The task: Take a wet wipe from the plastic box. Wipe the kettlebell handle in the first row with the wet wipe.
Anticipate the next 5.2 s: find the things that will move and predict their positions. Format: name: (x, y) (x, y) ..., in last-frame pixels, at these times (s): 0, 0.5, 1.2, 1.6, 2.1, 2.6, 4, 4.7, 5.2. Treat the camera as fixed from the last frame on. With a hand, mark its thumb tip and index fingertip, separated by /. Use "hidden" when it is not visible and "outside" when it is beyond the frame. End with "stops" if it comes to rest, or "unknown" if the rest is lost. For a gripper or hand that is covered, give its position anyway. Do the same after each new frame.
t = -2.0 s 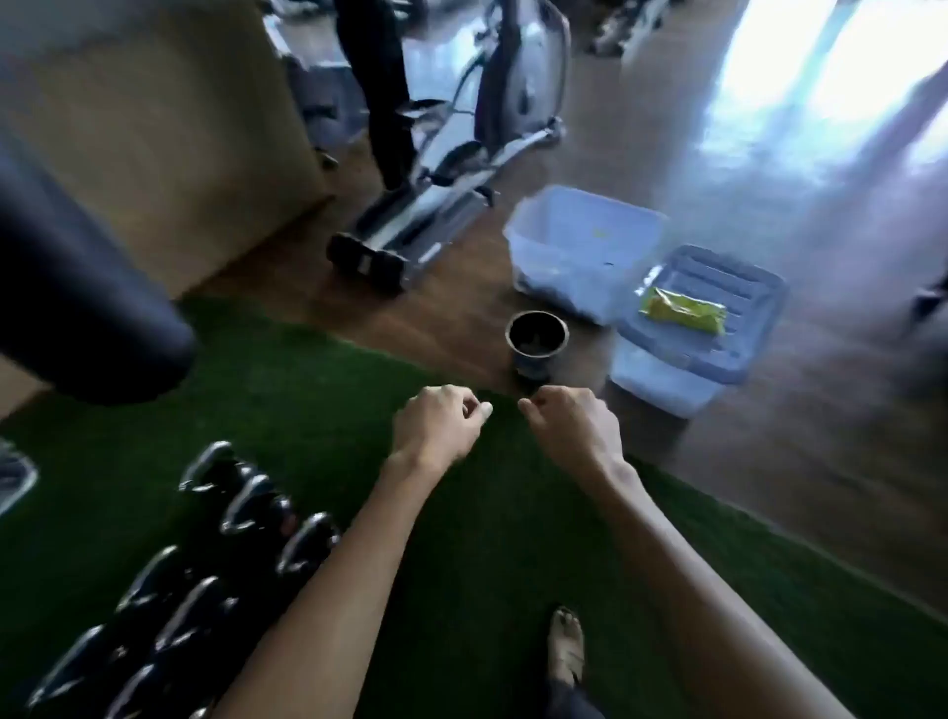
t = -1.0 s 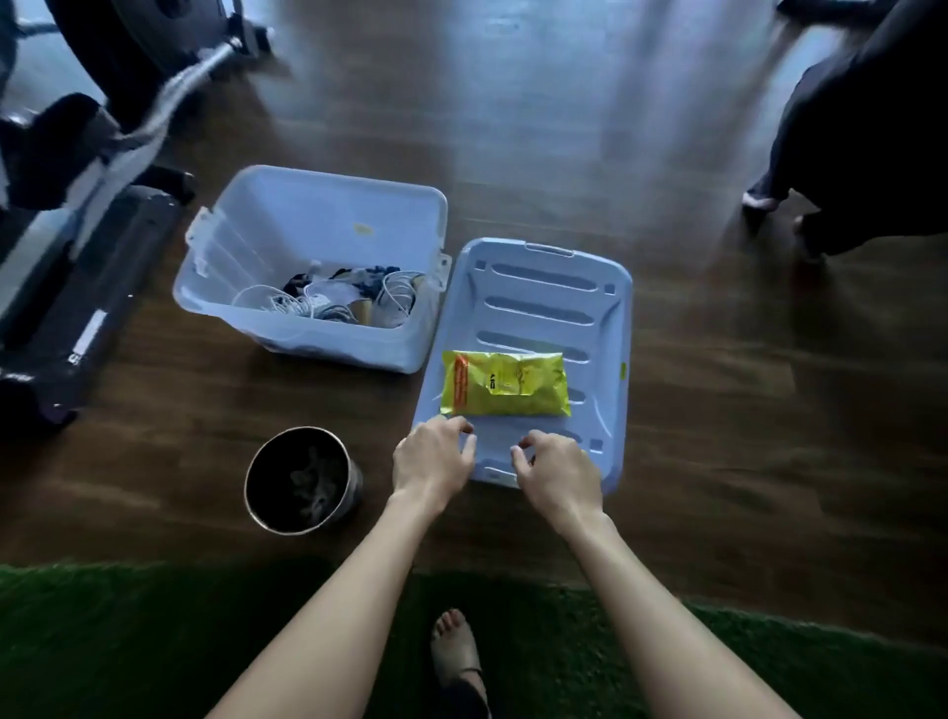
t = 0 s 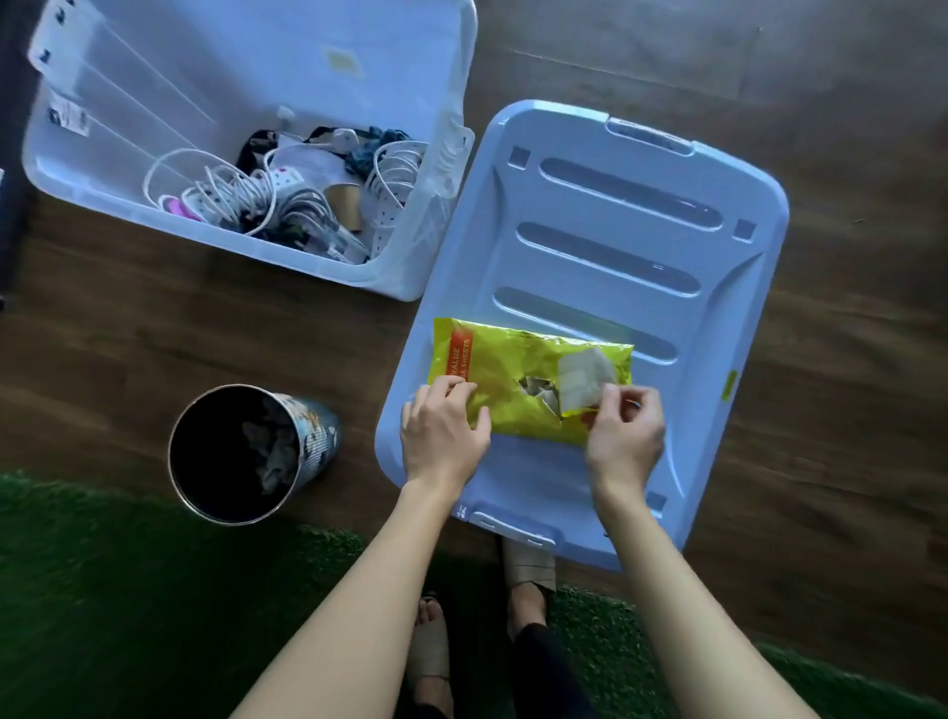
yellow wet wipe pack: (530, 381) (538, 382) (551, 393) (533, 386) (522, 383) outside hidden hidden hidden
white wet wipe: (539, 391) (546, 395) (535, 364) (455, 371) (381, 419) outside outside outside outside
left hand: (481, 410)/(474, 389) (538, 374)/(525, 379) (512, 353)/(509, 364) (417, 359)/(417, 370) (349, 421)/(354, 428) outside outside outside outside
right hand: (613, 387)/(609, 399) (634, 394)/(630, 406) (634, 389)/(633, 404) (512, 401)/(518, 393) (508, 420)/(502, 382) outside outside outside outside

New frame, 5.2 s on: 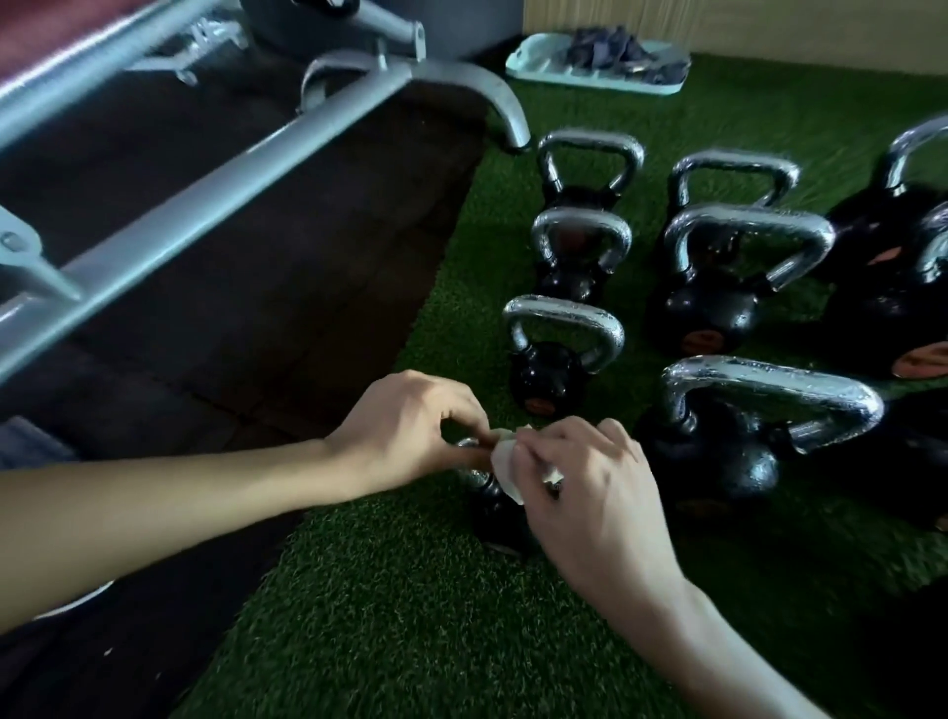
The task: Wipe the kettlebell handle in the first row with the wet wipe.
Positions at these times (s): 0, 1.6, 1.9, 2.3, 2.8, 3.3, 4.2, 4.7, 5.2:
white wet wipe: (508, 464) (545, 474) (523, 470) (610, 435) (574, 426) (544, 455) (545, 440) (516, 442) (513, 430)
small black kettlebell with chrome handle: (508, 492) hidden (484, 486) (522, 502) (535, 522) (547, 514) (583, 516) (582, 511) (571, 500)
right hand: (521, 444)/(514, 450) (557, 500)/(565, 476) (532, 497)/(538, 479) (624, 456)/(635, 441) (581, 441)/(587, 423) (566, 475)/(564, 438) (646, 495)/(641, 450) (635, 495)/(633, 454) (613, 505)/(613, 463)

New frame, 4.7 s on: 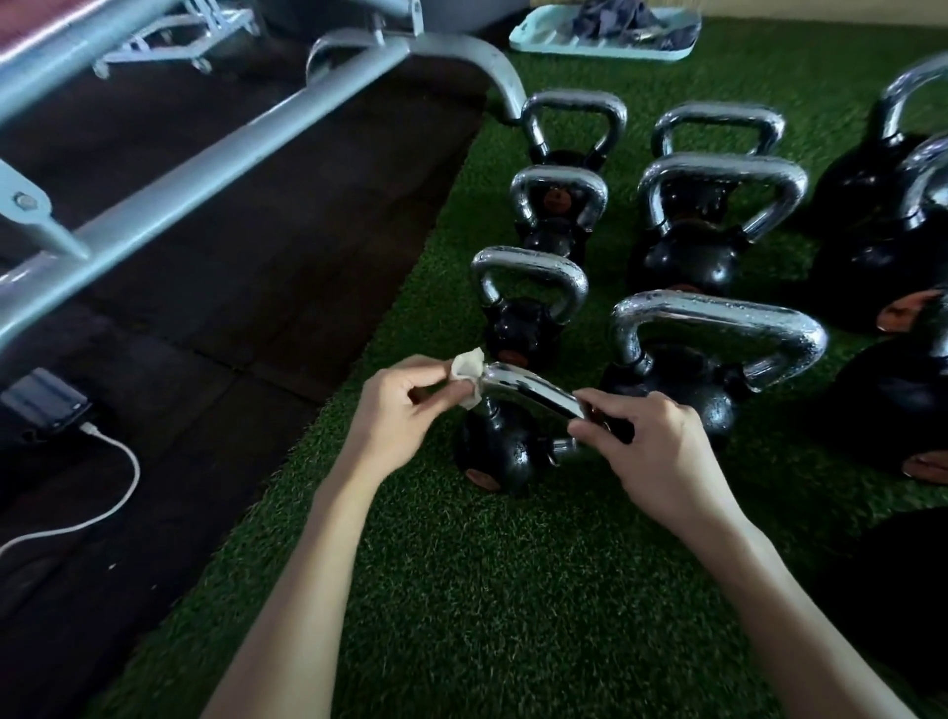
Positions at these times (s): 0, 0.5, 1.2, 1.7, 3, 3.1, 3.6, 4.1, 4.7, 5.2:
white wet wipe: (468, 375) (469, 366) (470, 347) (490, 385) (538, 377) (547, 370) (476, 395) (433, 381) (410, 379) (413, 412)
small black kettlebell with chrome handle: (518, 430) (508, 420) (494, 409) (500, 411) (488, 410) (486, 408) (457, 422) (439, 427) (431, 433) (422, 434)
left hand: (467, 387)/(471, 379) (478, 380)/(475, 367) (480, 358)/(461, 344) (500, 408)/(490, 386) (495, 395)/(469, 367) (494, 366)/(449, 328) (439, 409)/(407, 353) (401, 441)/(386, 378) stops
right hand: (574, 420)/(577, 385) (551, 428)/(558, 393) (524, 406)/(526, 386) (526, 398)/(517, 382) (546, 396)/(541, 370) (545, 392)/(550, 363) (479, 412)/(481, 387) (445, 386)/(443, 364) (419, 394)/(419, 368) (421, 433)/(417, 407)

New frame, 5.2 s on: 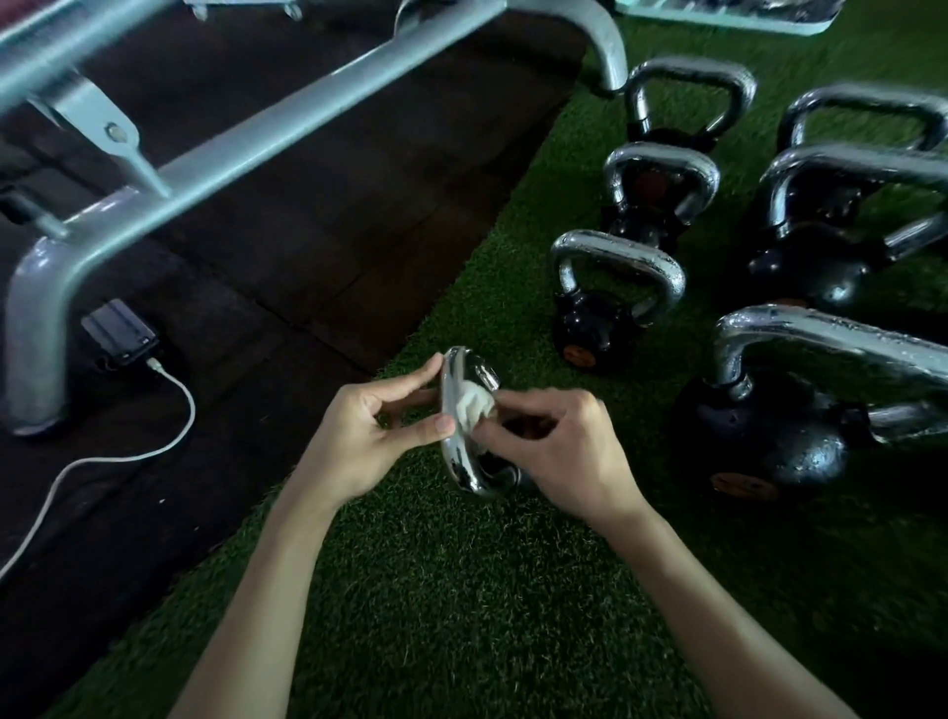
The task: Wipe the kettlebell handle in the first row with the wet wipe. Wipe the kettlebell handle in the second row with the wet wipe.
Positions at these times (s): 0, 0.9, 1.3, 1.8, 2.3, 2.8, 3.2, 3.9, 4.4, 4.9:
white wet wipe: (474, 405) (510, 479) (570, 397) (568, 399) (561, 354) (521, 378) (484, 402) (639, 407) (627, 372) (686, 186)
small black kettlebell with chrome handle: (480, 430) (505, 426) (514, 422) (527, 423) (519, 415) (512, 412) (505, 408) (522, 444) (518, 460) (518, 460)
left hand: (451, 431)/(443, 364) (477, 429)/(466, 353) (492, 409)/(505, 333) (552, 393)/(557, 349) (527, 370)/(537, 336) (511, 368)/(522, 338) (505, 367)/(514, 335) (510, 409)/(577, 383) (515, 436)/(565, 390) (581, 195)/(602, 178)
right hand: (479, 430)/(478, 400) (520, 496)/(519, 466) (573, 414)/(582, 392) (555, 398)/(565, 399) (553, 369)/(568, 360) (520, 390)/(528, 370) (479, 416)/(482, 392) (632, 427)/(649, 404) (630, 387)/(640, 366) (706, 193)/(688, 179)

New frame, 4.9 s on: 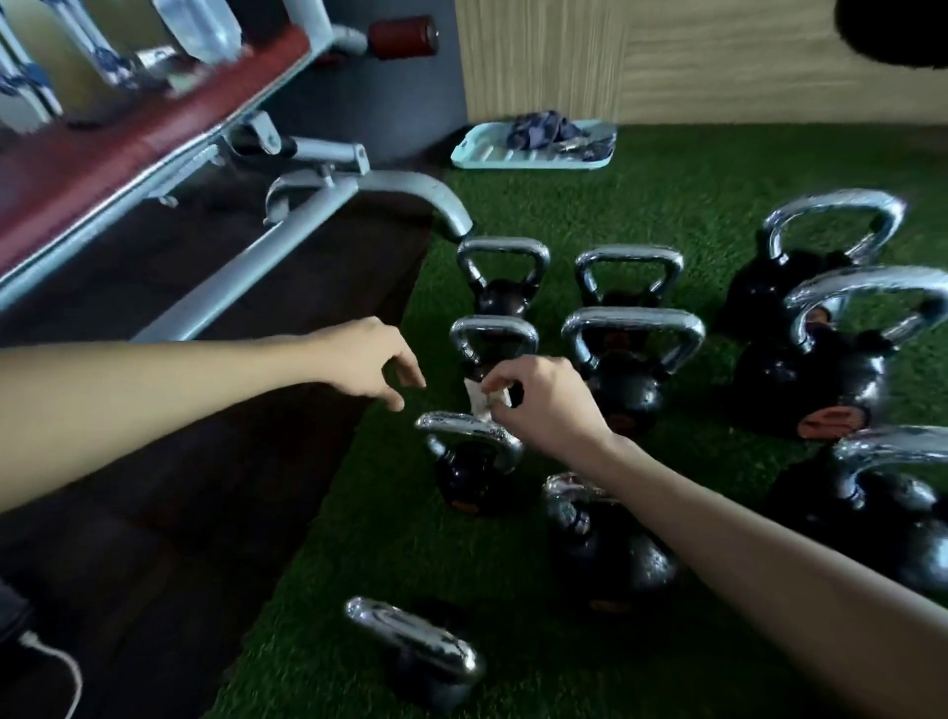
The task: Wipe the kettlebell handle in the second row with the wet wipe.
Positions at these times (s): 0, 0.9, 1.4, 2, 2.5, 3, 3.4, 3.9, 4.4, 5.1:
white wet wipe: (483, 397) (449, 415) (457, 415) (436, 413) (452, 445) (468, 401) (429, 386) (449, 419) (457, 414) (439, 443)
small black kettlebell with chrome handle: (470, 461) (455, 458) (445, 455) (426, 453) (424, 456) (446, 458) (425, 455) (451, 459) (467, 458) (467, 455)
left hand: (411, 411)/(428, 388) (432, 434)/(437, 415) (415, 430)/(428, 415) (392, 433)/(408, 409) (368, 441)/(381, 414) (441, 429)/(452, 408) (426, 384)/(447, 391) (460, 425)/(470, 408) (464, 417)/(477, 402) (445, 445)/(448, 434)
right hand: (497, 401)/(483, 390) (448, 424)/(445, 413) (470, 419)/(451, 416) (452, 423)/(431, 416) (452, 454)/(458, 434) (472, 409)/(474, 390) (425, 401)/(430, 378) (464, 432)/(464, 418) (495, 432)/(495, 422) (483, 423)/(492, 423)

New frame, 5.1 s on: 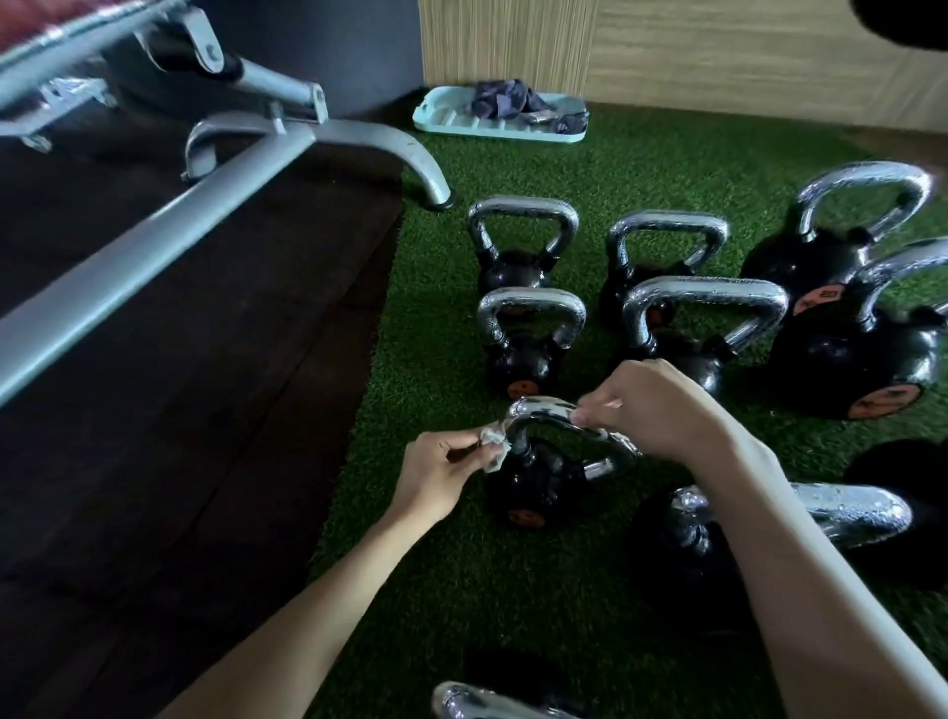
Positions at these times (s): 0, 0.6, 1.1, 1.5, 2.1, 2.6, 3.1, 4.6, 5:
white wet wipe: (493, 446) (478, 418) (480, 405) (498, 397) (546, 464) (544, 486) (495, 415) (455, 429) (449, 428)
small black kettlebell with chrome handle: (544, 461) (530, 452) (529, 452) (531, 454) (536, 450) (533, 452) (527, 467) (464, 481) (460, 476)
left hand: (501, 448)/(505, 435) (483, 422)/(487, 416) (486, 403)/(476, 394) (503, 400)/(491, 392) (546, 468)/(538, 445) (546, 498)/(544, 480) (497, 431)/(455, 412) (407, 450)/(411, 420) (407, 442)/(410, 414)
right hand: (566, 419)/(573, 419) (517, 401)/(572, 425) (551, 444)/(542, 426) (535, 431)/(540, 416) (551, 428)/(546, 426) (543, 430)/(544, 429) (506, 434)/(500, 407) (453, 448)/(460, 435) (451, 437)/(453, 412)

